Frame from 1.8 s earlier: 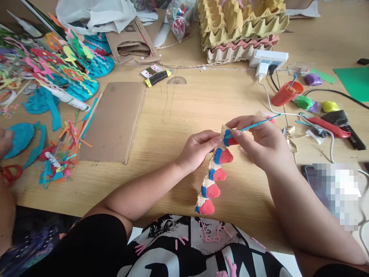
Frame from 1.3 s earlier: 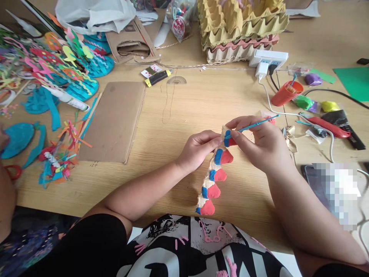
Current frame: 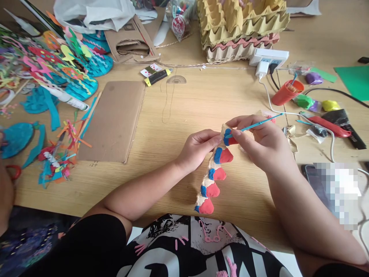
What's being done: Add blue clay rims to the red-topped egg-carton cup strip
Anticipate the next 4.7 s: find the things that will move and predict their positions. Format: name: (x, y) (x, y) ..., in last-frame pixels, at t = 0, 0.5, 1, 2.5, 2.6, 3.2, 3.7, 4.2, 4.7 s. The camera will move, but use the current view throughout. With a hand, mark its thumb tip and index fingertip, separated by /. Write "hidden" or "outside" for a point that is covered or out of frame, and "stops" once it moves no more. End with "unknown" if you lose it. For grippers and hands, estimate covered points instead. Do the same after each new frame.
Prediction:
thin blue sculpting tool: (257, 125) (254, 128) (250, 133) (251, 132) (249, 133) (246, 137) (249, 133) (252, 129) (255, 127)
right hand: (231, 130)/(234, 132) (230, 135)/(232, 136) (229, 136)/(229, 138) (229, 138)/(229, 139) (229, 138)/(229, 139) (228, 140)/(226, 139) (229, 137)/(228, 140) (231, 134)/(230, 136) (231, 133)/(233, 133)

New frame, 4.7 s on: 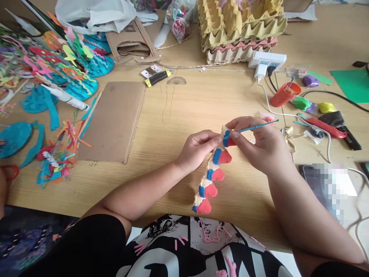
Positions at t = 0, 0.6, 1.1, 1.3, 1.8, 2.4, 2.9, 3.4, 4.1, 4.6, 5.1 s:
red and blue egg-carton cup strip: (213, 173) (213, 174) (213, 170) (212, 163) (211, 161) (210, 162) (211, 163) (211, 165) (208, 165) (208, 168) (207, 168)
thin blue sculpting tool: (254, 128) (256, 125) (260, 122) (268, 121) (250, 133) (243, 140) (242, 140) (244, 144) (241, 140) (242, 144) (244, 141)
left hand: (221, 137)/(222, 142) (222, 139)/(223, 143) (220, 133)/(220, 138) (214, 125)/(216, 132) (210, 122)/(218, 131) (211, 122)/(220, 131) (212, 121)/(220, 131) (212, 120)/(220, 132) (211, 120)/(217, 134) (213, 121)/(218, 136) (214, 123)/(217, 137)
right hand: (231, 134)/(232, 134) (231, 130)/(233, 131) (236, 127)/(239, 127) (244, 122)/(246, 124) (231, 133)/(232, 134) (224, 137)/(228, 136) (222, 136)/(226, 136) (220, 140)/(227, 137) stops

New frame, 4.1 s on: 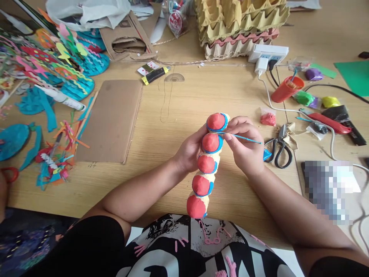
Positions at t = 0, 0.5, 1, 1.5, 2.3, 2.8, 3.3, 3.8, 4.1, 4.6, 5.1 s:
left hand: (210, 118)/(217, 132) (212, 119)/(217, 134) (213, 121)/(217, 135) (212, 121)/(214, 136) (210, 117)/(215, 135) (214, 124)/(214, 137) (212, 122)/(214, 138) (213, 124)/(214, 140) stops
right hand: (223, 135)/(226, 135) (224, 136)/(228, 137) (222, 138)/(228, 136) (221, 139)/(227, 137) (223, 135)/(231, 136) (223, 136)/(231, 136) (226, 134)/(234, 137) stops

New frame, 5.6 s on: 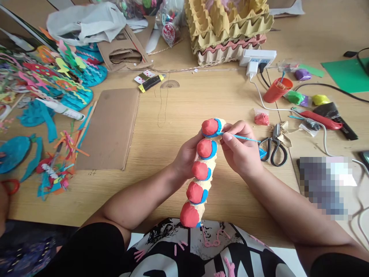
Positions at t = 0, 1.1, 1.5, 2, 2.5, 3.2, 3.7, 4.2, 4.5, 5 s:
thin blue sculpting tool: (238, 137) (239, 132) (240, 133) (240, 133) (241, 132) (241, 128) stops
left hand: (205, 129)/(210, 143) (207, 130)/(216, 140) (208, 127)/(215, 138) (206, 128)/(214, 140) (208, 126)/(218, 136) (208, 127)/(216, 135) (208, 127)/(217, 134) (209, 129)/(214, 136) (208, 130)/(213, 134) (209, 131)/(213, 138)
right hand: (223, 134)/(230, 137) (225, 130)/(231, 134) (224, 130)/(231, 134) (224, 130)/(231, 134) (226, 129)/(232, 133) (228, 124)/(233, 133) (227, 125)/(234, 133) stops

